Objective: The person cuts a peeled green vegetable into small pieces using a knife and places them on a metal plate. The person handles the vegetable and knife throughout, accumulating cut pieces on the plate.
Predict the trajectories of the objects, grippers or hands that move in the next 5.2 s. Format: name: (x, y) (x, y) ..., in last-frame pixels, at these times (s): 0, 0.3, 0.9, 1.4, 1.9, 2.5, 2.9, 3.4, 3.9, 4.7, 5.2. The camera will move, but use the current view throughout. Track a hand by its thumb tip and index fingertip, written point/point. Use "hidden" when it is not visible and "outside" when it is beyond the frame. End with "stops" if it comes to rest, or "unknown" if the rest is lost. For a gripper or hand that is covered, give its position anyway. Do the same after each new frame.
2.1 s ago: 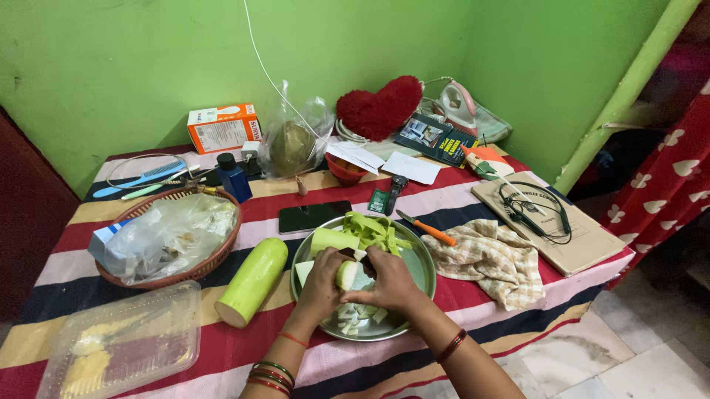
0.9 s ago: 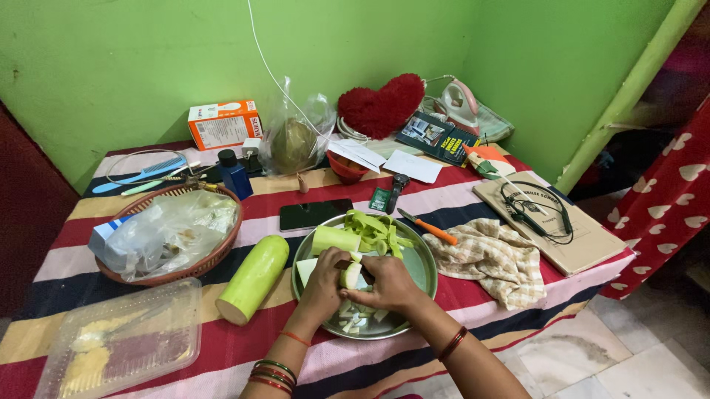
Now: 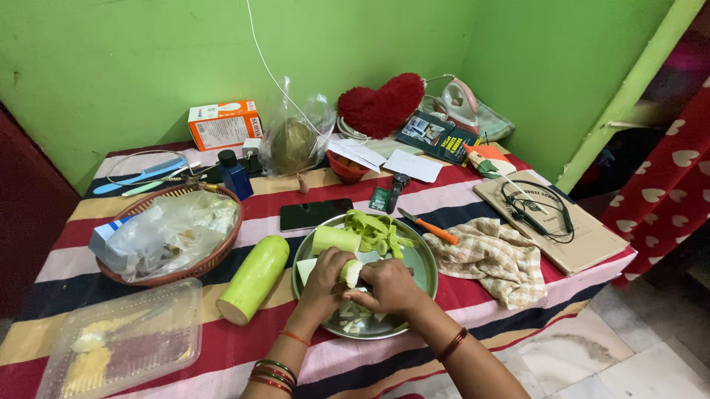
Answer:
small kitchen knife: (364, 277) (359, 275) (355, 267) (359, 256) (357, 258) (364, 267) (362, 280) (359, 264) (368, 257) (360, 256) (357, 259)
peeled bottle gourd piece: (351, 273) (353, 268) (337, 266) (347, 274) (352, 278) (351, 274) (349, 271) (345, 275) (347, 273) (346, 272) (350, 278)
left hand: (357, 285)/(352, 257) (342, 280)/(352, 254) (338, 269)/(340, 250) (356, 281)/(352, 257) (353, 281)/(357, 256) (350, 283)/(353, 259) (352, 276)/(350, 256) (350, 278)/(350, 254) (347, 277)/(350, 255) (348, 275)/(347, 255) (354, 283)/(357, 253)
right hand: (346, 299)/(364, 283) (350, 290)/(371, 275) (359, 268)/(379, 267) (343, 304)/(369, 267) (343, 301)/(363, 267) (345, 295)/(356, 273) (345, 295)/(365, 284) (360, 276)/(372, 266) (352, 284)/(375, 258) (353, 278)/(368, 258) (345, 299)/(364, 267)

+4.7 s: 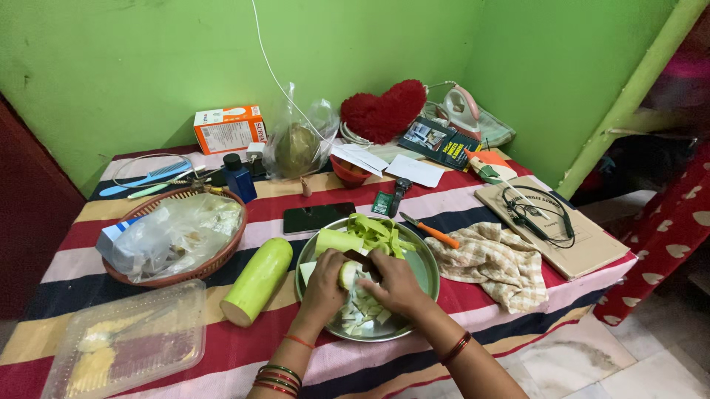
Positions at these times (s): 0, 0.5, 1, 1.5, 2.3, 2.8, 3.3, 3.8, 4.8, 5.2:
small kitchen knife: (362, 259) (359, 262) (361, 265) (362, 281) (356, 267) (358, 260) (358, 263) (363, 279) (356, 267) (363, 258)
right hand: (355, 281)/(370, 261) (347, 301)/(365, 270) (348, 299)/(368, 276) (346, 295)/(363, 286) (365, 266)/(373, 271) (346, 307)/(369, 269) (349, 302)/(363, 269) (347, 297)/(355, 280) (368, 265)/(373, 271) (349, 297)/(378, 268)

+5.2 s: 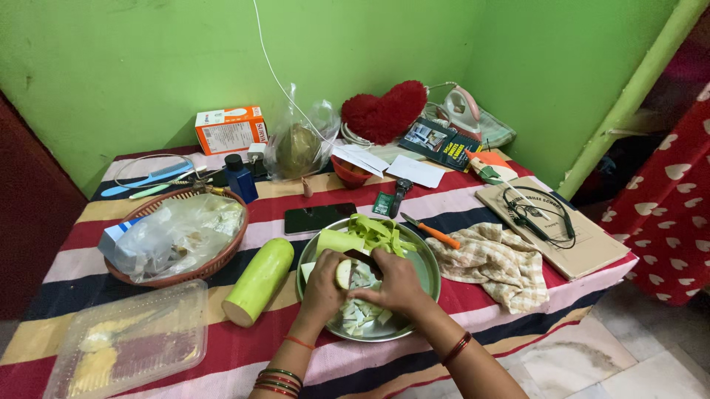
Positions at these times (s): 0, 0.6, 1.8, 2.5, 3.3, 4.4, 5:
peeled bottle gourd piece: (343, 274) (353, 283) (340, 270) (341, 267) (335, 259) (351, 281) (352, 279)
left hand: (357, 286)/(346, 261) (354, 290)/(358, 265) (338, 278)/(340, 255) (353, 267)/(340, 251) (346, 266)/(339, 244) (348, 283)/(353, 265) (349, 280)/(351, 262)
right hand: (348, 297)/(377, 269) (348, 303)/(366, 277) (357, 281)/(380, 276) (368, 268)/(369, 255) (359, 269)/(379, 258) (352, 305)/(359, 261) (351, 301)/(368, 278)

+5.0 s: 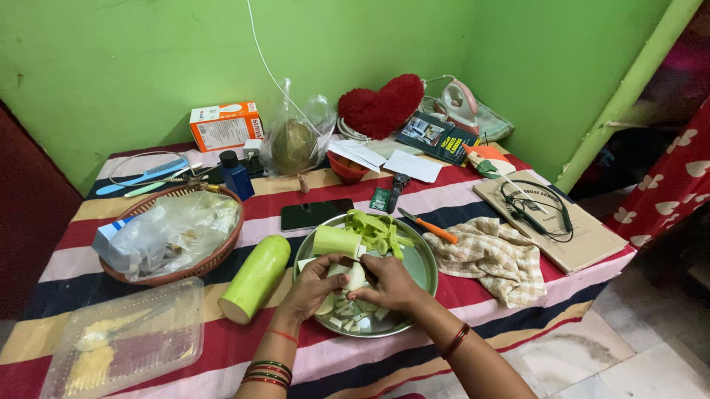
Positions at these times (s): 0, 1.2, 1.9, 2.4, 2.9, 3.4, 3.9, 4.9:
small kitchen knife: (365, 268) (358, 273) (359, 259) (358, 265) (363, 275) (360, 282) (354, 274) (357, 257)
peeled bottle gourd piece: (349, 276) (339, 265) (347, 276) (349, 281) (345, 271) (341, 269) (333, 263) (347, 275)
left hand: (346, 277)/(349, 259) (339, 268)/(343, 257) (343, 272)/(349, 263) (346, 278)/(354, 263) (342, 272)/(345, 258) (339, 269)/(339, 255) (335, 263)/(335, 254) (343, 273)/(349, 262)
right hand: (349, 299)/(365, 275) (349, 296)/(369, 278) (346, 303)/(363, 259) (346, 307)/(361, 270) (346, 293)/(355, 273) (348, 295)/(355, 283) (347, 300)/(367, 277) (346, 300)/(367, 264)

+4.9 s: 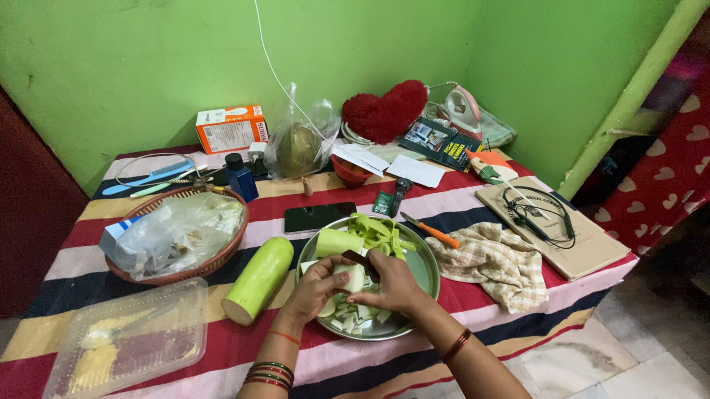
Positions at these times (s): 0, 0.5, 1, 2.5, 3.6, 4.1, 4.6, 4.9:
small kitchen knife: (359, 259) (358, 264) (360, 259) (360, 264) (365, 255) (367, 270) (372, 253) (370, 257)
peeled bottle gourd piece: (349, 277) (352, 281) (351, 275) (332, 255) (353, 269) (355, 267) (356, 270) (358, 273)
left hand: (346, 275)/(351, 264) (347, 278)/(354, 265) (346, 279)/(350, 259) (333, 262)/(332, 245) (341, 269)/(343, 263) (344, 274)/(342, 267) stops
right hand: (348, 302)/(370, 267) (347, 308)/(365, 269) (349, 296)/(370, 270) (364, 272)/(375, 270) (344, 296)/(373, 267) (349, 290)/(360, 267) (349, 296)/(373, 258) (349, 297)/(377, 269)

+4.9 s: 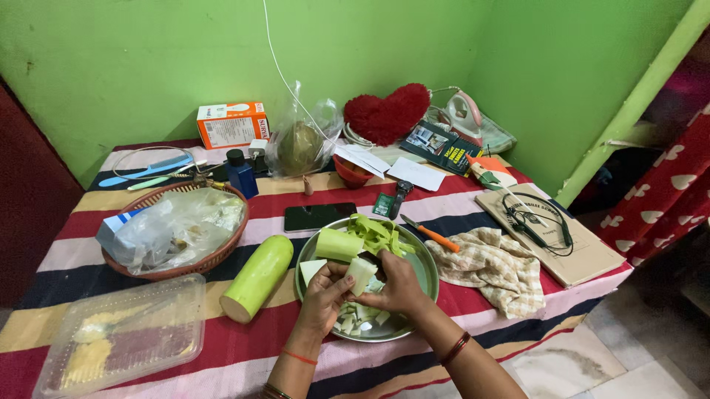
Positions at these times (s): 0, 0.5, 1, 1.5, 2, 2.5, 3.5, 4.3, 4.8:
small kitchen knife: (373, 259) (371, 279) (373, 259) (374, 281) (370, 276) (386, 268) (366, 276) stops
left hand: (349, 277)/(347, 270) (348, 278)/(344, 269) (351, 281)/(350, 274) (349, 281)/(348, 274) (345, 281)/(347, 260) (356, 283)/(349, 260) (366, 290)/(358, 258) (366, 294)/(357, 259) (366, 299)/(359, 261)
right hand: (351, 299)/(379, 272) (353, 295)/(362, 274) (353, 304)/(374, 264) (353, 299)/(364, 275) (354, 287)/(364, 271) (355, 285)/(365, 267) (363, 284)/(375, 269) (364, 286)/(372, 269) (374, 282)/(370, 269)

